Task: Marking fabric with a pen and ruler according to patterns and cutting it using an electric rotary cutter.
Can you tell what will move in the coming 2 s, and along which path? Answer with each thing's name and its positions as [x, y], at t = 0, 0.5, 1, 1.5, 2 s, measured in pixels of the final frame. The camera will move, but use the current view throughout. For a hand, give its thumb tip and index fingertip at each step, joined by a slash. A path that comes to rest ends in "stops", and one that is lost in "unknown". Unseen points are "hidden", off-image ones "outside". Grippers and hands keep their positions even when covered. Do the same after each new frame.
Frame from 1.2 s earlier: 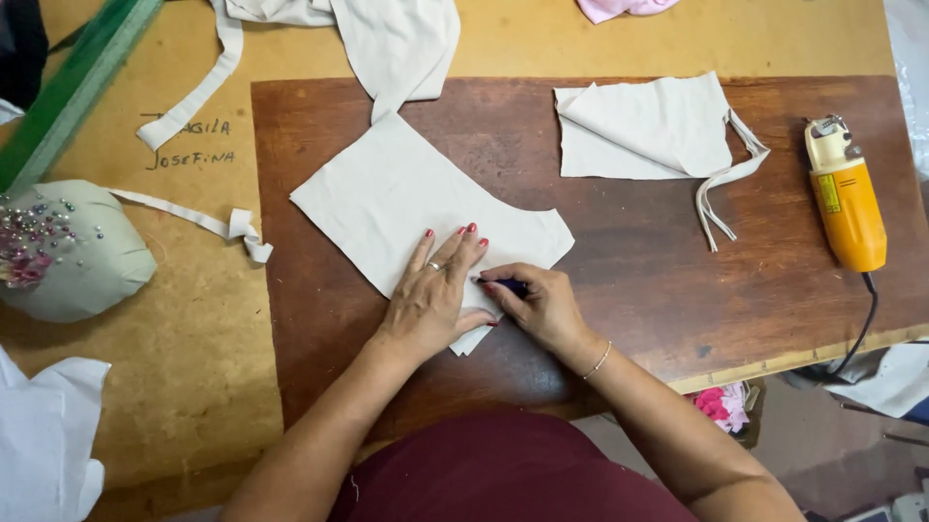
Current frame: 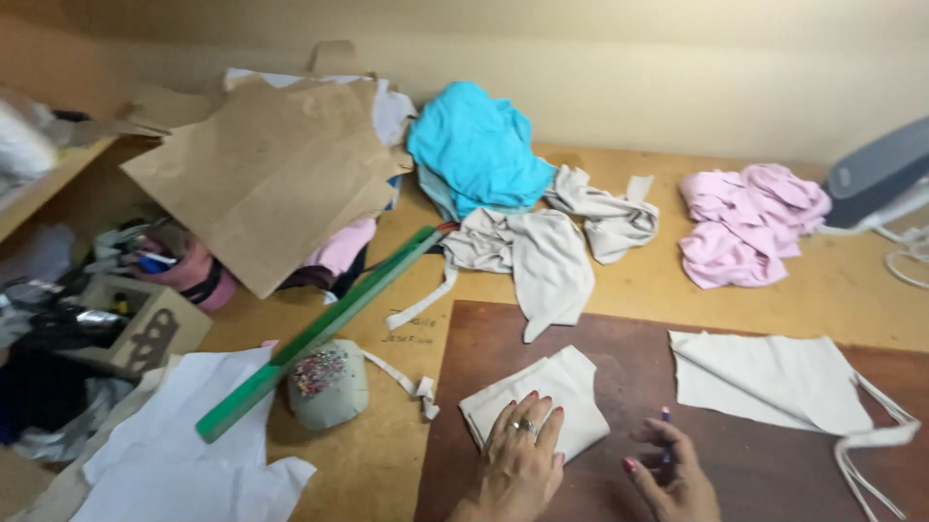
cream curved-cut fabric piece: [534, 403] [534, 421] outside [598, 475] outside
dark blue marking pen: [666, 441] [650, 476] [605, 509] [672, 463] [628, 502]
left hand: [550, 449]/[554, 406] [560, 455]/[561, 440] outside [417, 354]/[419, 327] outside/[594, 485]
right hand: [633, 463]/[655, 421] [633, 493]/[639, 453] [612, 520]/[606, 505] [632, 465]/[638, 451] outside/[621, 512]

